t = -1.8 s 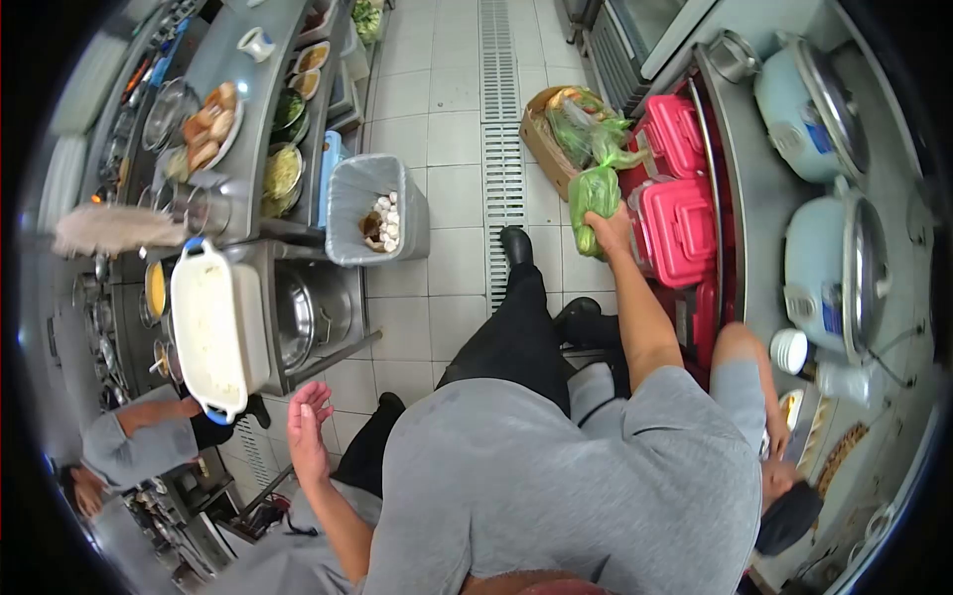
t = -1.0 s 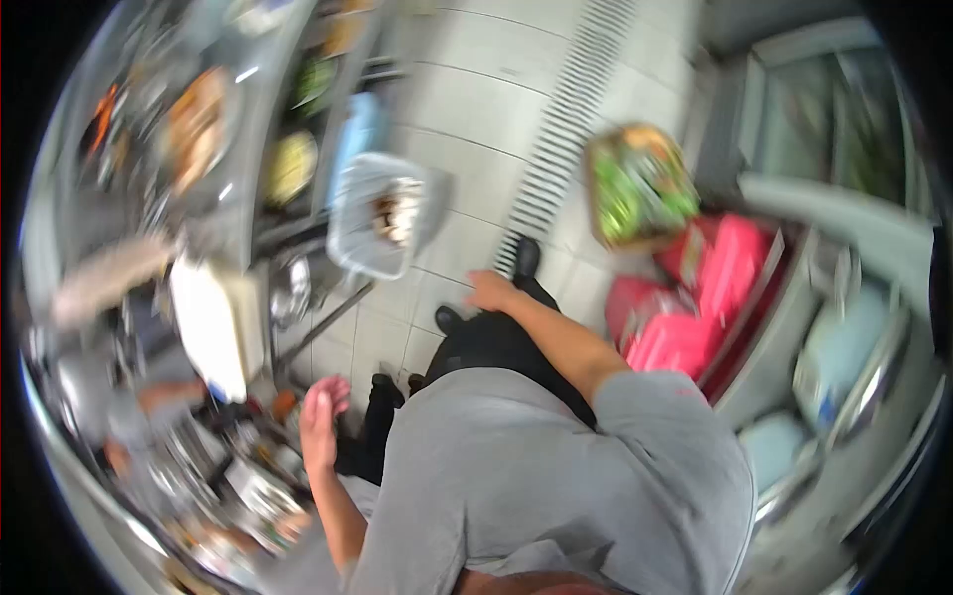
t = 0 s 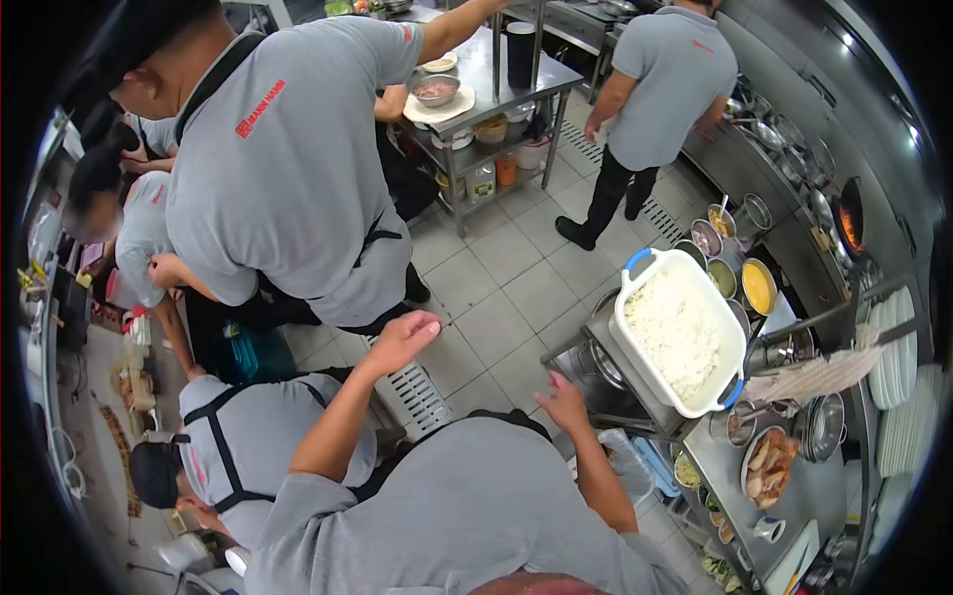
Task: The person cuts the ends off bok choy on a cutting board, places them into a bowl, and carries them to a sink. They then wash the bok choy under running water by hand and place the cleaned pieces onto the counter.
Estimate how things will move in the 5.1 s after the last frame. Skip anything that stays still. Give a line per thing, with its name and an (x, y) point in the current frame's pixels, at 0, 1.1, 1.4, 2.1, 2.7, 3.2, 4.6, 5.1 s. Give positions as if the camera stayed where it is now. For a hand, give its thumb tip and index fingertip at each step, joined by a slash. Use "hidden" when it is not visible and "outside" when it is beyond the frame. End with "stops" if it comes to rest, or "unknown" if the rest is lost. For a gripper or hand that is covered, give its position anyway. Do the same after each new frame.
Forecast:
left hand: (438, 328)/(438, 324) (402, 381)/(401, 384) (421, 329)/(422, 337) (496, 129)/(493, 142) (534, 68)/(535, 78) (576, 41)/(580, 50) (575, 69)/(574, 75) (585, 22)/(587, 26)
right hand: (537, 398)/(553, 373) (450, 402)/(420, 390) (360, 338)/(338, 321) (574, 137)/(577, 143) (585, 88)/(587, 92) (592, 82)/(594, 85) (601, 71)/(604, 74) (590, 34)/(590, 36)

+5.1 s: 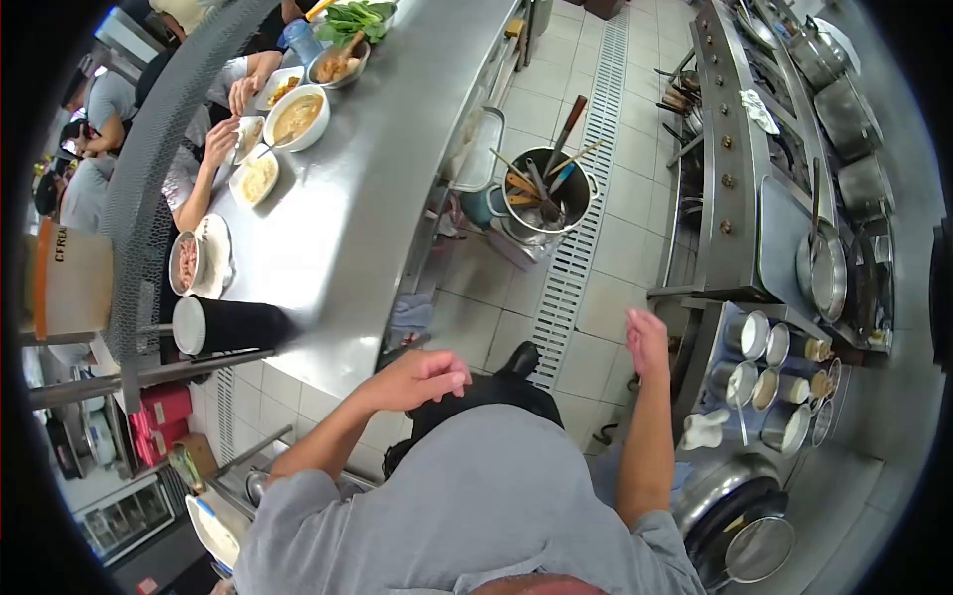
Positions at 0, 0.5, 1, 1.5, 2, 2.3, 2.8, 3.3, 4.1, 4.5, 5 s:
stainless steel mixing bowl: hidden (368, 30) (368, 30) (368, 30) (368, 30) (385, 27) outside outside outside outside outside
bunch of bok choy: (354, 21) (354, 21) (354, 21) (354, 21) (354, 21) (370, 18) outside outside outside outside outside
left hand: (460, 377)/(466, 381) (593, 221)/(590, 233) (589, 94)/(584, 104) (610, 63)/(607, 71) (564, 35)/(564, 39) (544, 2)/(546, 10) outside/(482, 8) outside outside outside outside
right hand: (632, 313)/(629, 314) (650, 84)/(644, 87) outside/(573, 4) outside (391, 9)/(404, 12) (406, 4)/(410, 5) outside outside outside outside outside

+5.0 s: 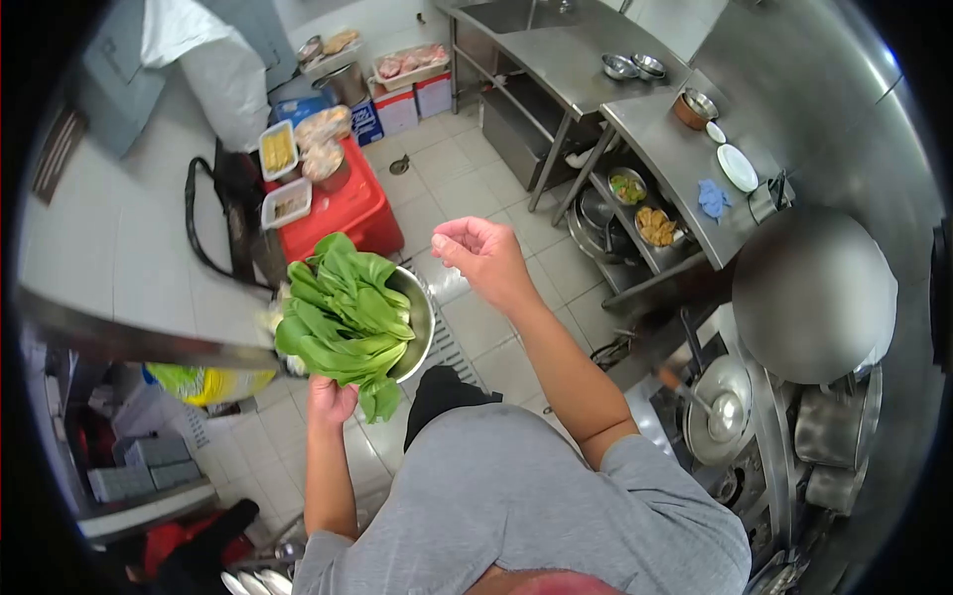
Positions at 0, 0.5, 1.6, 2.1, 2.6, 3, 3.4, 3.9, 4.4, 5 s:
stainless steel mixing bowl: (383, 323) (388, 92) outside outside outside (542, 8) (540, 3) outside outside outside
bunch of bok choy: (343, 320) (365, 83) outside outside outside (549, 4) (546, 1) outside outside outside
left hand: (332, 360)/(341, 341) (352, 97)/(359, 96) outside outside (525, 9)/(526, 11) (544, 19)/(546, 25) (535, 2)/(542, 7) outside outside outside/(544, 1)
right hand: (437, 241)/(437, 235) (544, 104)/(574, 105) (564, 23)/(580, 27) (570, 7)/(570, 7) outside (542, 4)/(542, 10) (542, 19)/(540, 23) outside outside outside/(547, 1)

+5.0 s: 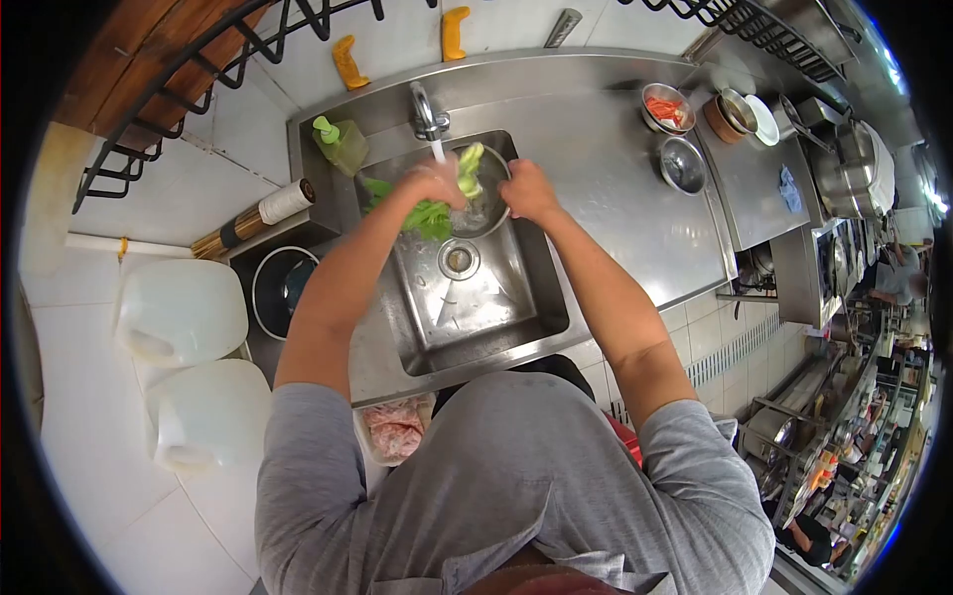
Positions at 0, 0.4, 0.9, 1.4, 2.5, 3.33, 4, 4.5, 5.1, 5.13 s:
stainless steel mixing bowl: (474, 195) (473, 196) (475, 180) (435, 213) (630, 213) (630, 213) (630, 213) (586, 188) (658, 236) (658, 236)
bunch of bok choy: (427, 199) (411, 200) (403, 205) (423, 214) (587, 221) (619, 208) (586, 145) stops
small bok choy head: hidden hidden hidden hidden (581, 180) (557, 214) (513, 179) (472, 224) (462, 240) (463, 239)
single bok choy leaf: hidden hidden hidden hidden hidden hidden hidden (511, 190) (475, 197) (475, 197)
left hand: (455, 205)/(447, 175) (435, 186)/(434, 169) (422, 194)/(424, 181) (445, 198)/(436, 170) (585, 180)/(580, 174) (561, 208)/(557, 196) (517, 166)/(512, 162) (467, 193)/(467, 200) (464, 212)/(464, 207) (463, 214)/(463, 209)
right hand: (507, 185)/(506, 187) (508, 194)/(505, 196) (515, 182)/(515, 163) (468, 203)/(467, 207) (605, 188)/(623, 178) (624, 207)/(629, 186) (642, 208)/(660, 203) (609, 212)/(610, 208) (555, 186)/(551, 183) (528, 185)/(525, 185)

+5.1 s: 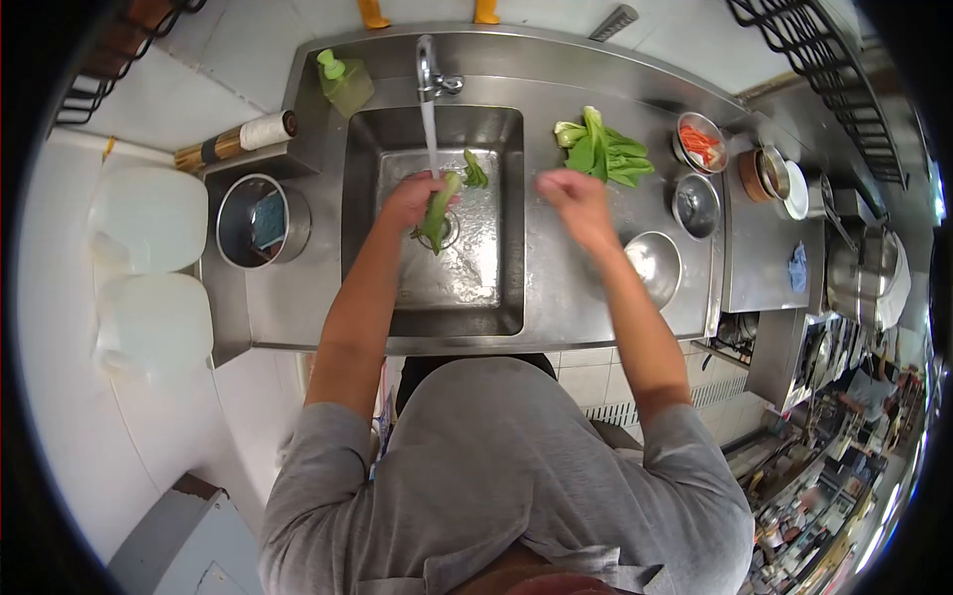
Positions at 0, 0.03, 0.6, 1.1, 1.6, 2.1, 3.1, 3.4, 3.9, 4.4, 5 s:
small bok choy head: (438, 211) (439, 210) (345, 251) (363, 246) (405, 218) (424, 216) (408, 223) (416, 218) (416, 227) (413, 223) (429, 221)
single bok choy leaf: (474, 170) (474, 170) (474, 170) (463, 167) (461, 211) (445, 193) hidden hidden hidden hidden hidden
left hand: (448, 183)/(451, 178) (446, 185)/(450, 180) (350, 236)/(349, 222) (383, 233)/(383, 215) (434, 205)/(427, 190) (435, 182)/(440, 177) (422, 202)/(427, 188) (437, 197)/(439, 183) (436, 202)/(437, 194) (431, 196)/(431, 191) (443, 189)/(439, 187)
right hand: (546, 184)/(544, 180) (518, 175)/(516, 174) (413, 219)/(417, 211) (454, 183)/(464, 170) (457, 206)/(458, 201) (451, 200)/(455, 190) (422, 152)/(419, 152) (451, 169)/(451, 169) (444, 196)/(443, 197) (443, 192)/(442, 190) (458, 197)/(456, 194)

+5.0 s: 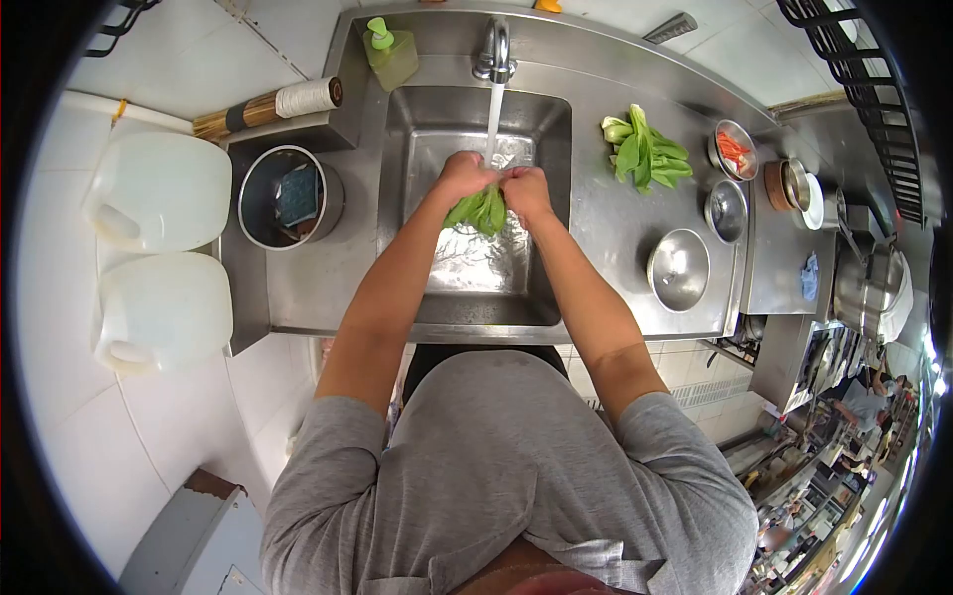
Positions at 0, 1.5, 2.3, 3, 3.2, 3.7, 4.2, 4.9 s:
small bok choy head: (479, 207) (465, 210) (487, 207) (682, 283) stops
small bok choy head: hidden hidden hidden hidden hidden (631, 142) (449, 208) (461, 215)
left hand: (491, 175)/(484, 171) (478, 181)/(484, 170) (489, 164)/(491, 156) (498, 158)/(505, 168) (501, 155)/(503, 167) (498, 151)/(506, 157) (461, 178)/(473, 172) (465, 187)/(484, 180)
right hand: (504, 183)/(501, 180) (510, 180)/(504, 182) (485, 183)/(498, 174) (685, 259)/(692, 242) (680, 225)/(703, 214) (630, 153)/(638, 151) (477, 166)/(479, 164) (480, 136)/(474, 134)

